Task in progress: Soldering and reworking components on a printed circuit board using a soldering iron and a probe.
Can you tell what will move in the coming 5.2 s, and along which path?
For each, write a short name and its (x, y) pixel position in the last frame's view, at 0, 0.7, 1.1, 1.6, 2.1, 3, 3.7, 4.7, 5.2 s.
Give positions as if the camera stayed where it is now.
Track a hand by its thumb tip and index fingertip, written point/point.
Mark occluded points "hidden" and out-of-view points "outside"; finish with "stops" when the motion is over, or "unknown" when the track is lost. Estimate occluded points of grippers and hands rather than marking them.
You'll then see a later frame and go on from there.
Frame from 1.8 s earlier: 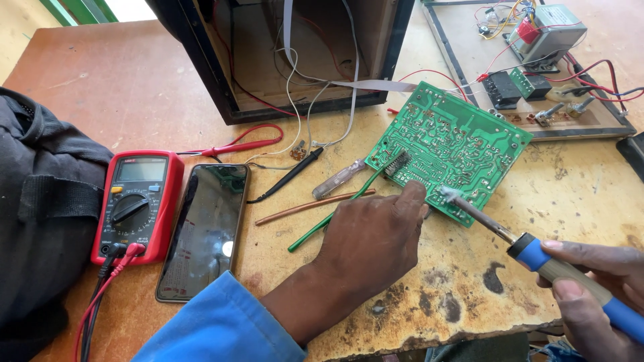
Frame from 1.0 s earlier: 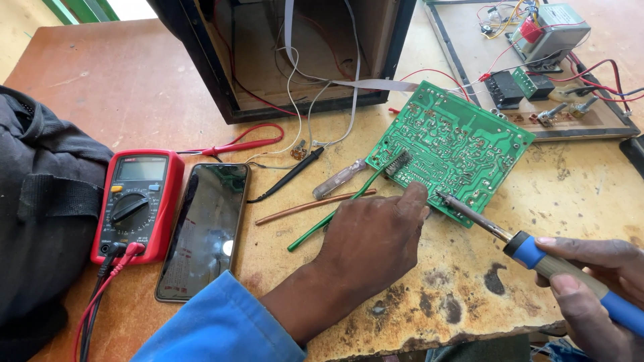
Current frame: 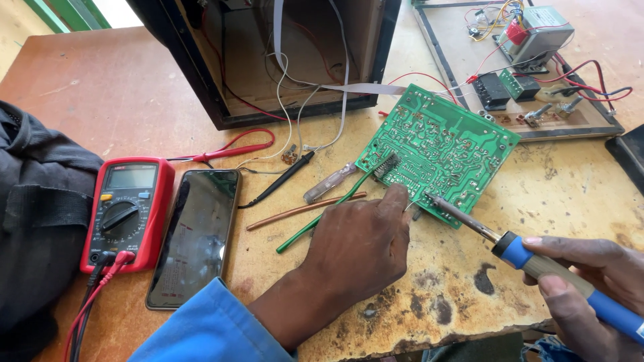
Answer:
blue and grey soldering iron: (531, 260) (528, 262) (536, 262) (530, 260) (538, 261) (533, 266) (533, 267) (568, 279) (532, 284)
green toothbrush: (341, 201) (341, 201) (341, 201) (341, 201) (341, 201) (352, 185) (391, 177) (393, 215) (364, 211)
coil of solder wire: (411, 204) (413, 205) (413, 205) (415, 206) (361, 196) (268, 179) stops
left hand: (401, 221)/(398, 208) (403, 224)/(399, 212) (403, 222)/(399, 210) (403, 221)/(401, 212) (397, 201)/(395, 202) (362, 192)/(348, 179) (386, 182)/(367, 217) (377, 215)/(352, 242) (348, 210)/(343, 241)
right hand: (543, 273)/(534, 242) (542, 276)/(528, 243) (553, 273)/(541, 244) (551, 272)/(540, 242) (562, 274)/(545, 242) (540, 274)/(536, 243) (535, 275)/(530, 248) (585, 291)/(578, 259) (541, 298)/(532, 256)

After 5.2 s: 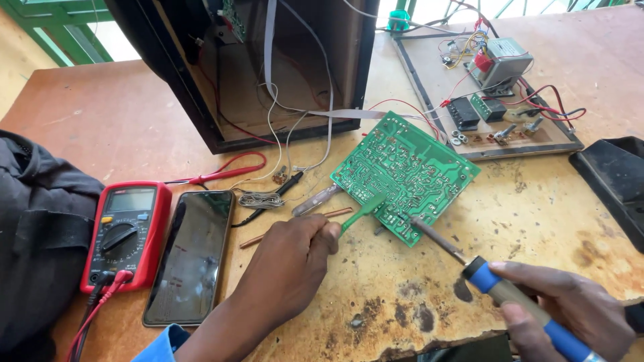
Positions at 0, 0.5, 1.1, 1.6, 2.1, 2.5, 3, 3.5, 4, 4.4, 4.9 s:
blue and grey soldering iron: (499, 288) (502, 277) (519, 276) (520, 272) (521, 277) (539, 293) (511, 290) (512, 291) (521, 302) (524, 297) (507, 300)
green toothbrush: (344, 225) (386, 196) (392, 202) (399, 205) (391, 222) (377, 248) (367, 237) (390, 229) (380, 260) (377, 260) (366, 250)
green printed circuit board: (404, 177) (416, 171) (420, 173) (420, 173) (420, 173) (423, 179) (419, 178) (419, 178) (417, 188) (420, 182) (419, 181)
left hand: (333, 225)/(329, 255) (378, 197)/(377, 228) (388, 203)/(380, 232) (392, 207)/(376, 234) (383, 222)/(373, 239) (362, 249)/(349, 264) (357, 239)/(345, 257) (379, 231)/(366, 248) (369, 259)/(354, 268) (362, 262)/(347, 271) (354, 249)/(342, 268)
right hand: (507, 300)/(499, 262) (489, 281)/(510, 267) (522, 274)/(541, 274) (521, 267)/(533, 272) (519, 276)/(528, 274) (547, 297)/(562, 278) (510, 282)/(516, 273) (504, 289)/(508, 273) (516, 301)/(516, 290) (524, 297)/(527, 288) (501, 297)/(505, 276)

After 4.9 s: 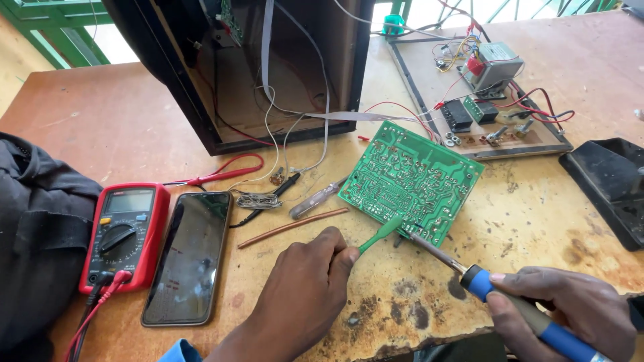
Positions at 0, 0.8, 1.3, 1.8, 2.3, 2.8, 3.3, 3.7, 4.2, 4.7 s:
blue and grey soldering iron: (498, 296) (496, 294) (513, 302) (515, 297) (499, 288) (496, 289) (502, 295) (494, 289) (491, 282) (487, 285)
green toothbrush: (361, 248) (368, 239) (361, 271) (336, 270) (360, 245) (378, 233) (365, 259) (344, 247) (358, 235) (360, 236)
left hand: (350, 249)/(339, 267) (359, 242)/(348, 256) (351, 274)/(337, 281) (328, 272)/(315, 281) (351, 247)/(339, 262) (371, 235)/(358, 248) (355, 263)/(340, 272) (335, 250)/(321, 264) (349, 238)/(339, 251) (351, 241)/(341, 251)
right hand: (492, 294)/(495, 273) (485, 294)/(491, 293) (510, 302)/(516, 306) (507, 295)/(511, 288) (489, 287)/(494, 274) (485, 291)/(493, 286) (509, 302)/(505, 284) (500, 292)/(500, 277) (489, 280)/(488, 269) (479, 281)/(482, 274)

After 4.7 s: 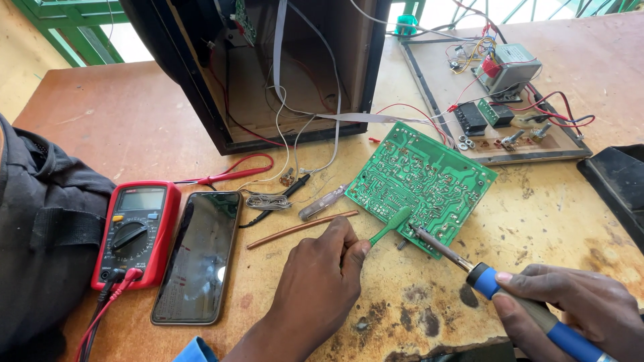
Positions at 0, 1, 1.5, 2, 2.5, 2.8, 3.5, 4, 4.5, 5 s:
blue and grey soldering iron: (503, 295) (513, 303) (494, 293) (491, 290) (480, 289) (478, 288) (489, 281) (472, 288) (475, 287) (500, 290)
green toothbrush: (371, 240) (376, 252) (360, 243) (360, 245) (361, 245) (361, 245) (362, 242) (363, 242) (372, 236) (362, 260)
left hand: (363, 244)/(352, 255) (361, 256)/(347, 266) (350, 245)/(337, 261) (351, 248)/(340, 259) (351, 247)/(339, 258) (352, 248)/(340, 257) (353, 247)/(341, 255) (353, 247)/(340, 255) (362, 239)/(349, 257) (350, 264)/(336, 273)
right hand: (495, 291)/(499, 283) (518, 310)/(523, 301) (495, 291)/(503, 285) (489, 290)/(498, 278) (480, 296)/(482, 290) (479, 297)/(479, 287) (489, 286)/(496, 282) (475, 296)/(477, 291) (470, 298)/(482, 298) (511, 303)/(509, 295)

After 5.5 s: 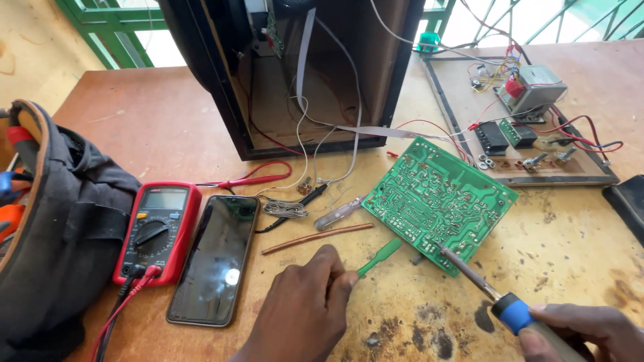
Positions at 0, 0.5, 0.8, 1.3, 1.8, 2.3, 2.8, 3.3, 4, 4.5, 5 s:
blue and grey soldering iron: (514, 314) (506, 304) (502, 304) (554, 315) (554, 323) (513, 313) (529, 309) (534, 316) (536, 330) (546, 328) (533, 323)
green toothbrush: (360, 271) (387, 254) (389, 254) (379, 290) (361, 286) (394, 254) (395, 257) (397, 257) (390, 292) (371, 301) (375, 290)
green printed circuit board: (440, 204) (440, 204) (440, 204) (441, 211) (439, 210) (439, 210) (439, 210) (439, 210) (439, 223) stops
left hand: (349, 278)/(336, 286) (381, 258)/(368, 268) (381, 256)/(369, 270) (368, 300)/(358, 298) (351, 289)/(339, 294) (383, 259)/(375, 268) (386, 262)/(377, 269) (387, 261)/(379, 269) (377, 295)/(367, 297) (364, 304)/(352, 310) (365, 295)/(353, 300)
right hand: (520, 328)/(535, 313) (512, 308)/(520, 304) (511, 309)/(518, 301) (571, 328)/(565, 311) (566, 324)/(568, 318) (521, 313)/(533, 307) (530, 307)/(540, 316) (527, 312)/(531, 313) (546, 327)/(549, 325) (566, 328)/(568, 333) (545, 321)/(549, 321)

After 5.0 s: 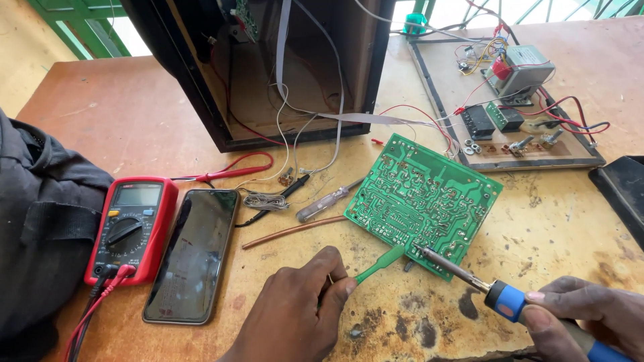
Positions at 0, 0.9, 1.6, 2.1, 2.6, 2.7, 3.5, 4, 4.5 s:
blue and grey soldering iron: (517, 307) (523, 311) (535, 322) (533, 317) (515, 313) (514, 311) (506, 311) (504, 315) (518, 319)
green toothbrush: (358, 279) (371, 265) (371, 288) (343, 292) (364, 274) (368, 270) (382, 261) (390, 258) (366, 284)
left hand: (347, 284)/(336, 290) (361, 267)/(349, 277) (359, 291)/(349, 296) (334, 296)/(321, 303) (352, 279)/(343, 286) (356, 276)/(347, 283) (372, 264)/(363, 275) (379, 263)/(370, 274) (356, 290)/(342, 299)
right hand: (529, 304)/(533, 304) (516, 321)/(529, 314) (538, 336)/(552, 328) (539, 327)/(549, 318) (519, 321)/(527, 311) (519, 320)/(526, 310) (514, 327)/(526, 321) (509, 324)/(520, 326) (533, 339)/(540, 316)

